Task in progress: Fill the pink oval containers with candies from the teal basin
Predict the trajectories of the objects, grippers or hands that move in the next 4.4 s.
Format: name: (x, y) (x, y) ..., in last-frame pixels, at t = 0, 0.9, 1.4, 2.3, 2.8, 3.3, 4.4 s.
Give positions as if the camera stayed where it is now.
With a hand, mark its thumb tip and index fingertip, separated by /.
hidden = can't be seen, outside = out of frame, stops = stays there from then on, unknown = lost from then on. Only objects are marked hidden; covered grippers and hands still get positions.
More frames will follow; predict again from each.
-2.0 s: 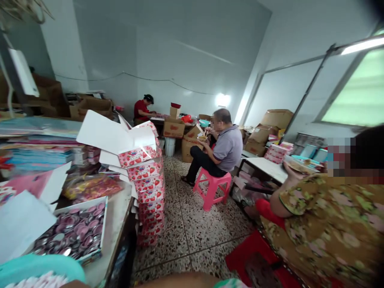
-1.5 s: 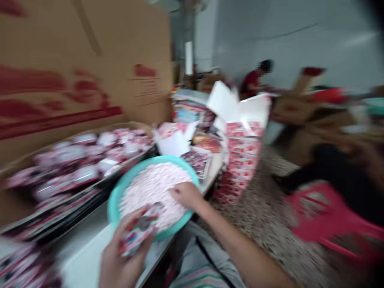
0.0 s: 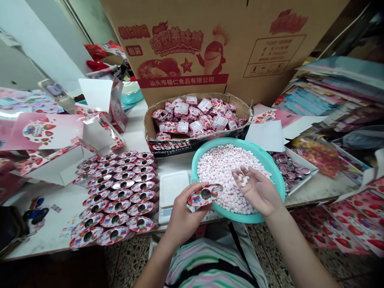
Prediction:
pink oval container: (204, 197) (172, 185) stops
handful of pale pink candies: (243, 179) (256, 186) (253, 187) (254, 187) (195, 166) (170, 176) hidden
left hand: (212, 203)/(209, 186) (179, 187)/(172, 180) (174, 188)/(166, 175) (190, 236)/(193, 234) (186, 240)/(190, 240) (170, 245)/(174, 245) (167, 240)/(172, 241)
right hand: (247, 167)/(249, 167) (255, 172)/(252, 176) (252, 175)/(250, 179) (253, 174)/(252, 178) (195, 152)/(196, 157) (170, 158)/(168, 168) (168, 162)/(165, 175)

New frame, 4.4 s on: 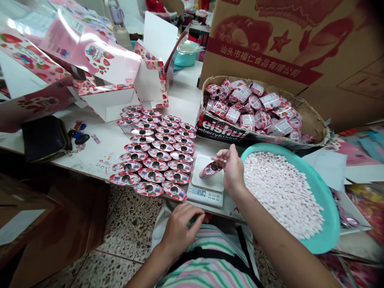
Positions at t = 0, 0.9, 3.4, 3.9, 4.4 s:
pink oval container: (211, 170) (211, 170) (102, 135) (120, 131) (123, 126)
left hand: (201, 216)/(204, 218) (202, 217)/(205, 219) (99, 141)/(101, 130) (119, 138)/(116, 129) (136, 122)/(126, 113)

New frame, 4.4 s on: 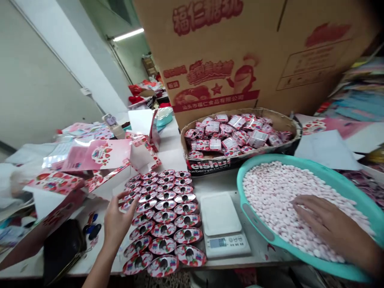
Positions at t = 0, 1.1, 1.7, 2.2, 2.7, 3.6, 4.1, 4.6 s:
pink oval container: hidden (215, 139) (240, 188) (281, 216) (290, 209) (303, 206) (300, 204) (302, 203)
handful of pale pink candies: hidden hidden hidden hidden (313, 196) (320, 186) (312, 185) (311, 186)
left hand: (138, 198)/(129, 193) (224, 138)/(221, 135) (249, 188)/(229, 178) (311, 235)/(268, 209) (317, 222)/(281, 203) (302, 220)/(303, 196) (305, 218)/(301, 198) (306, 217)/(306, 200)
right hand: (296, 214)/(291, 207) (292, 199)/(293, 192) (290, 186)/(294, 179) (282, 192)/(284, 192) (298, 176)/(302, 182) (312, 163)/(315, 173) (305, 165)/(308, 172) (302, 163)/(306, 173)

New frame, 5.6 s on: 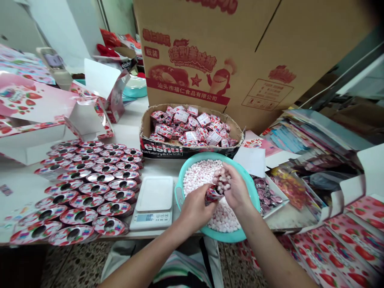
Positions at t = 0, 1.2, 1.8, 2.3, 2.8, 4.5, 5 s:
pink oval container: (213, 194) (167, 179) (158, 187) stops
left hand: (215, 201)/(219, 189) (174, 186)/(167, 174) (161, 194)/(158, 180) (138, 189)/(135, 181) (136, 189)/(135, 182) unknown
right hand: (223, 163)/(223, 173) (243, 178)/(244, 189) (221, 193)/(223, 205) (220, 194)/(225, 207) (220, 193)/(222, 204) (196, 185)/(193, 182) (157, 187)/(153, 188)

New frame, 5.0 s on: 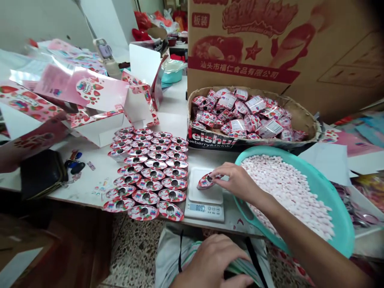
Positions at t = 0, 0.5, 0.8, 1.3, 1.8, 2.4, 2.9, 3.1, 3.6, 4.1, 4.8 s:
left hand: outside/(252, 266) outside/(253, 267) outside/(259, 273) outside/(266, 279) outside/(264, 277) outside/(256, 273) outside/(252, 272) stops
right hand: (213, 178)/(209, 179) (228, 172)/(225, 171) (263, 186)/(260, 180) (258, 204)/(254, 193) (269, 197)/(264, 193) (213, 174)/(210, 168) (210, 180)/(206, 174) (213, 181)/(206, 179) (214, 180)/(208, 178) stops

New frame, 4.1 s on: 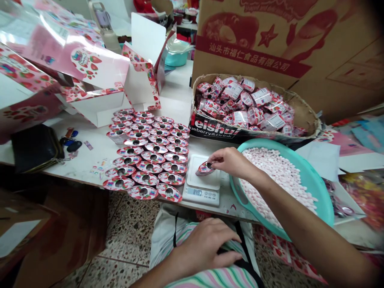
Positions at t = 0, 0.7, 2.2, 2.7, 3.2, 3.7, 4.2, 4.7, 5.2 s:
left hand: (242, 263)/(242, 246) (243, 262)/(242, 245) (250, 265)/(250, 249) (249, 265)/(250, 249) (247, 264)/(248, 248) (239, 259)/(241, 244) (238, 257)/(239, 243) (239, 258)/(240, 243) (244, 259)/(245, 246)
right hand: (213, 166)/(207, 166) (214, 166)/(209, 163) (251, 186)/(247, 185) (255, 184)/(253, 184) (240, 167)/(238, 167) (216, 161)/(212, 161) (212, 165)/(208, 165) (215, 159)/(212, 160) (256, 162)/(254, 166)

